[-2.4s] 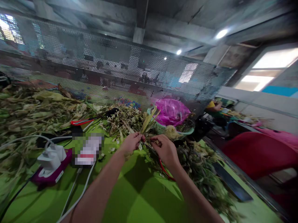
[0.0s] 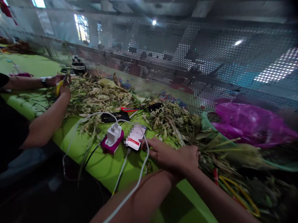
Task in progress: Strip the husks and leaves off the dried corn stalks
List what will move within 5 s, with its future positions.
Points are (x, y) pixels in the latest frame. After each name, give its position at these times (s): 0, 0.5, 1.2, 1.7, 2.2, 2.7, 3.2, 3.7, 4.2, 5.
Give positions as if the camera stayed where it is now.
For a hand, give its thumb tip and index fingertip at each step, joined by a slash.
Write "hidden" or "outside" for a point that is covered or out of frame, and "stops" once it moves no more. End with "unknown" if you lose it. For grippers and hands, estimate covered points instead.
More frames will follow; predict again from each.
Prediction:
bunch of pale green corn husk strips: (212, 146) (195, 128) (202, 133) (207, 138) (204, 145) (200, 149) (222, 134) (225, 136) (235, 150) (232, 148)
left hand: (166, 131)/(175, 131) (189, 139)/(192, 144) unknown
right hand: (149, 149)/(141, 148) (216, 145)/(215, 140) (215, 153)/(213, 155) (215, 155)/(208, 150) (218, 157)/(213, 153) (249, 163)/(245, 164) (259, 165)/(249, 164) (239, 161)/(228, 151) (222, 163)/(214, 151) (215, 162)/(210, 154)

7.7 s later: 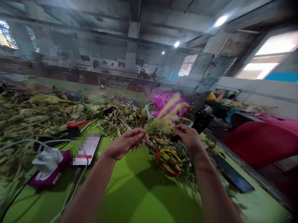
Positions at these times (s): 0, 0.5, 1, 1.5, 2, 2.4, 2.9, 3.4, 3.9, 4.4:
bunch of pale green corn husk strips: (156, 123) (154, 127) (147, 125) (144, 130) (145, 135) (144, 138) (155, 149) (145, 127) (136, 115) (153, 126)
left hand: (145, 135)/(148, 140) (147, 136)/(148, 140) (142, 133)/(142, 138) (139, 136)/(139, 142) (143, 141)/(144, 143) (136, 136)/(137, 140) (145, 148)/(147, 150) (131, 131)/(131, 133) (131, 123)/(132, 127) (147, 133)/(146, 138)
right hand: (173, 128)/(172, 131) (149, 142)/(143, 129) (147, 136)/(144, 137) (144, 141)/(139, 143) (149, 136)/(145, 138) (151, 141)/(154, 145) (174, 131)/(175, 131) (177, 128)/(179, 131) (167, 131)/(166, 124) (147, 138)/(144, 135)

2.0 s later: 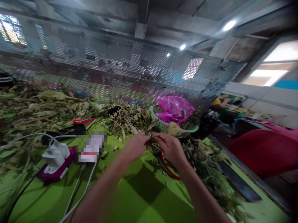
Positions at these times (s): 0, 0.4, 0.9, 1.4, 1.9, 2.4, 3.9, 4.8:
bunch of pale green corn husk strips: (150, 136) (149, 139) (162, 151) (153, 128) (144, 115) (161, 127) (151, 129) (158, 129)
left hand: (148, 142)/(150, 144) (142, 137)/(141, 140) (152, 149)/(153, 152) (139, 131)/(139, 133) (138, 123)/(139, 128) (155, 135)/(153, 139) (145, 135)/(149, 135) (149, 136)/(152, 137)
right hand: (156, 137)/(151, 139) (157, 142)/(159, 146) (181, 134)/(181, 134) (184, 131)/(185, 134) (173, 133)/(173, 127) (153, 139)/(151, 136) (150, 139)/(147, 136) (157, 134)/(157, 137)

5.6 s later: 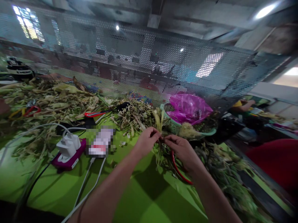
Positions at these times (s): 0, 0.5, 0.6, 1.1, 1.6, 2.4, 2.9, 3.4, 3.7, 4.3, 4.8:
bunch of pale green corn husk strips: (159, 134) (159, 139) (160, 139) (162, 138) (159, 138) (154, 142) (155, 143) (155, 138) (156, 140) (154, 141) (156, 139)
left hand: (161, 133)/(160, 137) (164, 144)/(162, 144) (164, 142)/(161, 142) (163, 140)/(160, 139) (159, 143)/(158, 139) (152, 138)/(157, 137) (156, 138)/(159, 138) (151, 135)/(151, 136) (157, 137)/(154, 137) (154, 139)/(153, 139) (156, 146)/(157, 144)
right hand: (163, 139)/(162, 141) (168, 140)/(166, 146) (173, 137)/(170, 145) (166, 141)/(164, 141) (165, 140)/(163, 141) (159, 142)/(157, 138) (160, 140)/(159, 139) (165, 142)/(163, 142) (162, 143)/(159, 142) (164, 142)/(161, 143) (161, 140)/(161, 142)

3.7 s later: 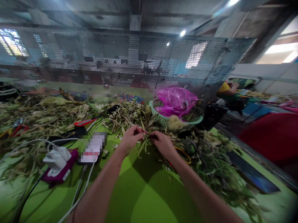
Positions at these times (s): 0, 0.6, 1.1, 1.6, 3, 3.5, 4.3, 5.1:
left hand: (144, 135)/(142, 135) (143, 137)/(142, 137) (146, 143)/(147, 141) (148, 139)/(146, 138) (145, 138)/(146, 136) (145, 138)/(145, 138) (142, 136)/(141, 136) (139, 132)/(137, 135)
right hand: (152, 139)/(149, 138) (154, 138)/(152, 139) (149, 137)/(150, 138) (149, 141)/(147, 140) (150, 137)/(149, 138) (149, 137)/(149, 138) (151, 138)/(152, 137) (155, 136)/(157, 139)

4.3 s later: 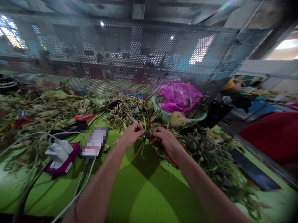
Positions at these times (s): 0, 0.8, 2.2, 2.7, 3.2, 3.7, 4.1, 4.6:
bunch of pale green corn husk strips: (145, 134) (144, 131) (147, 128) (145, 122) (141, 119) (145, 118) (140, 115) (139, 113)
left hand: (144, 131)/(143, 132) (141, 127)/(139, 130) (148, 127)/(146, 135) (149, 131)/(145, 131) (146, 127)/(142, 128) (148, 129)/(145, 130) (143, 125)/(140, 127) (144, 123)/(140, 125)
right hand: (153, 134)/(154, 133) (158, 132)/(160, 135) (150, 132)/(149, 131) (154, 128)/(153, 127) (152, 129)/(151, 130) (157, 126)/(158, 125) (162, 140)/(165, 142) (201, 204)/(190, 191)

